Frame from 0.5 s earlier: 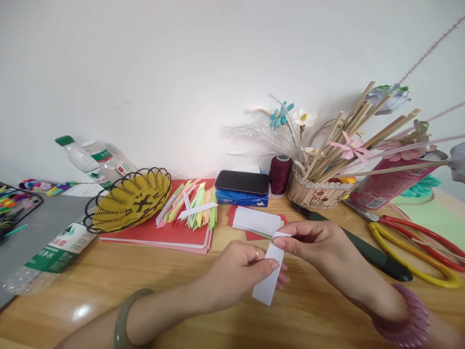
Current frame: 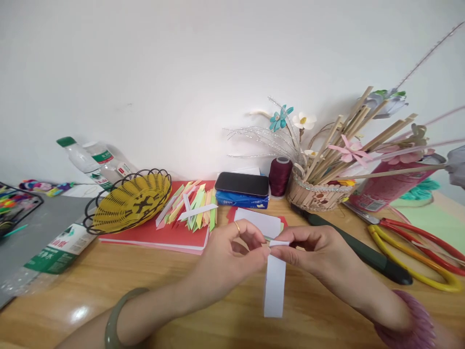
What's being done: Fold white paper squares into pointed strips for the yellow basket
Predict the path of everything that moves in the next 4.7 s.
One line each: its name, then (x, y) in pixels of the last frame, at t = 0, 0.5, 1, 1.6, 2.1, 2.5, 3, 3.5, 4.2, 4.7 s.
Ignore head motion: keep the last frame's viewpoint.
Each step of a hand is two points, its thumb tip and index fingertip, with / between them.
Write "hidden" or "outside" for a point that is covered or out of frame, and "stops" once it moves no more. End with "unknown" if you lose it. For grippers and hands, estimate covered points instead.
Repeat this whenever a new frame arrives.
white paper piece: (275, 277) (275, 280) (282, 269) (271, 247) (261, 266) (271, 279) (300, 285) (282, 282) (283, 280) (259, 270)
left hand: (273, 251)/(267, 249) (264, 249)/(261, 256) (259, 235)/(253, 243) (248, 220)/(241, 226) (246, 221)/(240, 225) (264, 259)/(262, 253) (232, 225)/(230, 235) (258, 269)/(259, 272) (259, 251)/(262, 245) (259, 301)/(255, 263)
right hand: (270, 249)/(273, 257) (264, 251)/(271, 262) (270, 242)/(274, 256) (272, 243)/(271, 249) (265, 258)/(273, 275) (263, 262)/(271, 279) (298, 274)/(309, 293) (305, 287)/(312, 303) (297, 285)/(287, 285) (284, 270)/(270, 256)

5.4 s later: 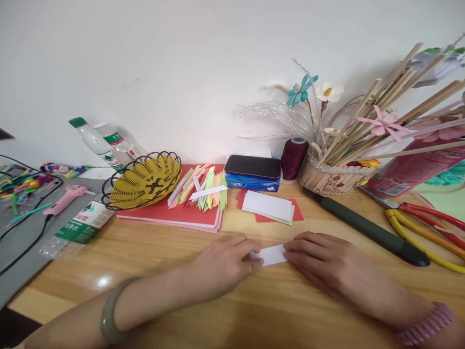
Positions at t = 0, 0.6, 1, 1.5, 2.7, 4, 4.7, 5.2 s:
white paper piece: (271, 255) (276, 250) (272, 252) (279, 251) (274, 247) (276, 246) (280, 249) (286, 271)
left hand: (259, 263)/(260, 261) (262, 259)/(263, 255) (261, 253)/(260, 259) (254, 250)/(254, 252) (248, 275)/(259, 262) (251, 284)/(262, 265) (249, 269)/(256, 259) (258, 277)/(266, 267)
right hand: (297, 264)/(283, 259) (296, 261)/(281, 251) (293, 267)/(270, 251) (292, 272)/(276, 267) (274, 262)/(275, 273) (278, 270)/(268, 269) (309, 289)/(274, 275) (297, 281)/(279, 279)

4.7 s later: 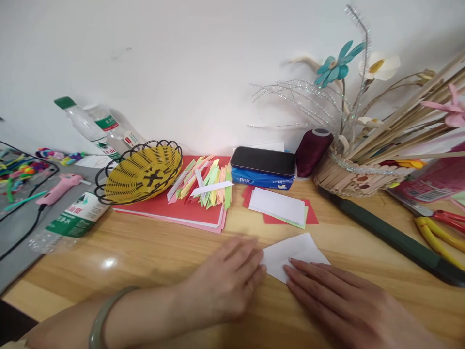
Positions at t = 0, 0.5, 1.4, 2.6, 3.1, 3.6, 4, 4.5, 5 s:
white paper piece: (292, 258) (300, 286) (307, 321) (303, 324) (303, 316) (305, 318) (299, 317) (293, 266) (292, 262)
left hand: (256, 278)/(263, 266) (267, 287)/(275, 276) (272, 283)/(279, 274) (275, 285)/(284, 276) (275, 282)/(282, 275) (268, 286)/(285, 276) (263, 272)/(283, 274) (269, 298)/(276, 288) (270, 305)/(274, 297)
right hand: (327, 308)/(286, 287) (317, 304)/(293, 296) (306, 282)/(290, 278) (307, 287)/(286, 278) (307, 279)/(279, 259) (326, 288)/(293, 280) (327, 317)/(311, 324) (309, 297)/(294, 289) (302, 291)/(296, 295)

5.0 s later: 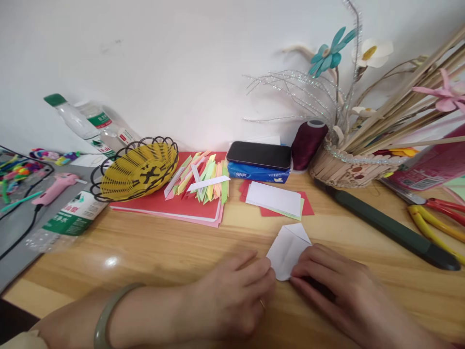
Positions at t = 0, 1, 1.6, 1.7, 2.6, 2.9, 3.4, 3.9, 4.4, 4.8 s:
white paper piece: (288, 252) (284, 248) (283, 249) (285, 248) (287, 298) (291, 301) stops
left hand: (267, 294)/(271, 286) (275, 289)/(280, 278) (269, 291)/(277, 284) (269, 290)/(274, 284) (265, 274)/(271, 268) (265, 276)/(274, 269) (266, 277)/(274, 269) (260, 279)/(275, 268) (263, 276)/(276, 266) (264, 274)/(274, 268)
right hand: (297, 279)/(292, 284) (290, 263)/(292, 269) (294, 262)/(297, 268) (301, 265)/(295, 268) (295, 265)/(296, 267) (295, 265)/(289, 266) (305, 288)/(281, 273) (309, 291)/(279, 268) (310, 292)/(281, 273) (310, 285)/(283, 274)

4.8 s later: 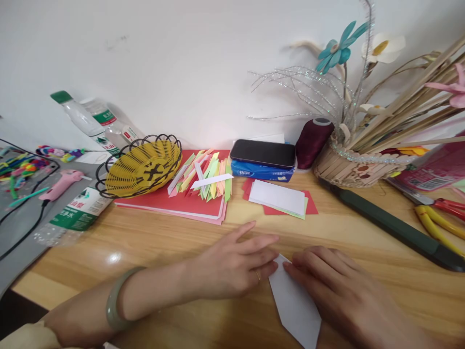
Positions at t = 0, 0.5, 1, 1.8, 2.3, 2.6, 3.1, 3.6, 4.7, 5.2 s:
white paper piece: (294, 301) (294, 304) (294, 303) (278, 257) (278, 255) (277, 250) (276, 249) (276, 249) (275, 251) (271, 252)
left hand: (268, 272)/(278, 266) (269, 269)/(278, 266) (267, 270)/(277, 268) (265, 267)/(268, 266) (267, 263)/(263, 263) (261, 258)/(261, 261) (257, 251)/(258, 257) (257, 250)/(258, 256) (254, 247)/(251, 254) (246, 258)/(254, 262)
right hand: (314, 283)/(287, 272) (318, 287)/(283, 270) (341, 298)/(304, 282) (311, 277)/(293, 267) (304, 273)/(298, 275) (300, 264)/(300, 271) (297, 256)/(300, 268) (297, 252)/(299, 263) (316, 288)/(278, 268) (302, 282)/(267, 262)

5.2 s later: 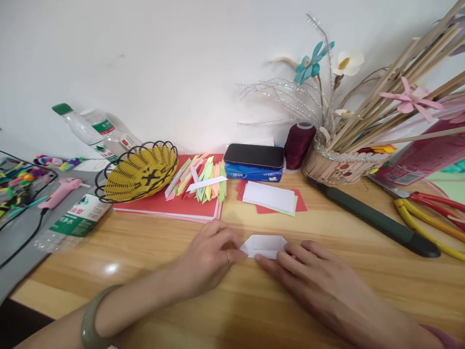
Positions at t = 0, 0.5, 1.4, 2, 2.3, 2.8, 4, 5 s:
white paper piece: (263, 247) (264, 246) (266, 248) (267, 246) (275, 262) (277, 256) (272, 243) (274, 244)
left hand: (240, 254)/(247, 257) (244, 263)/(256, 255) (242, 268)/(252, 258) (243, 257)/(248, 251) (268, 259)/(269, 243) (271, 254)/(272, 250) (257, 244)/(257, 247) (254, 241)/(253, 245)
right hand: (292, 274)/(260, 257) (286, 271)/(260, 257) (315, 277)/(279, 260) (319, 298)/(286, 274) outside/(255, 317) (306, 269)/(283, 255) (292, 248)/(290, 254) (291, 244)/(290, 249)

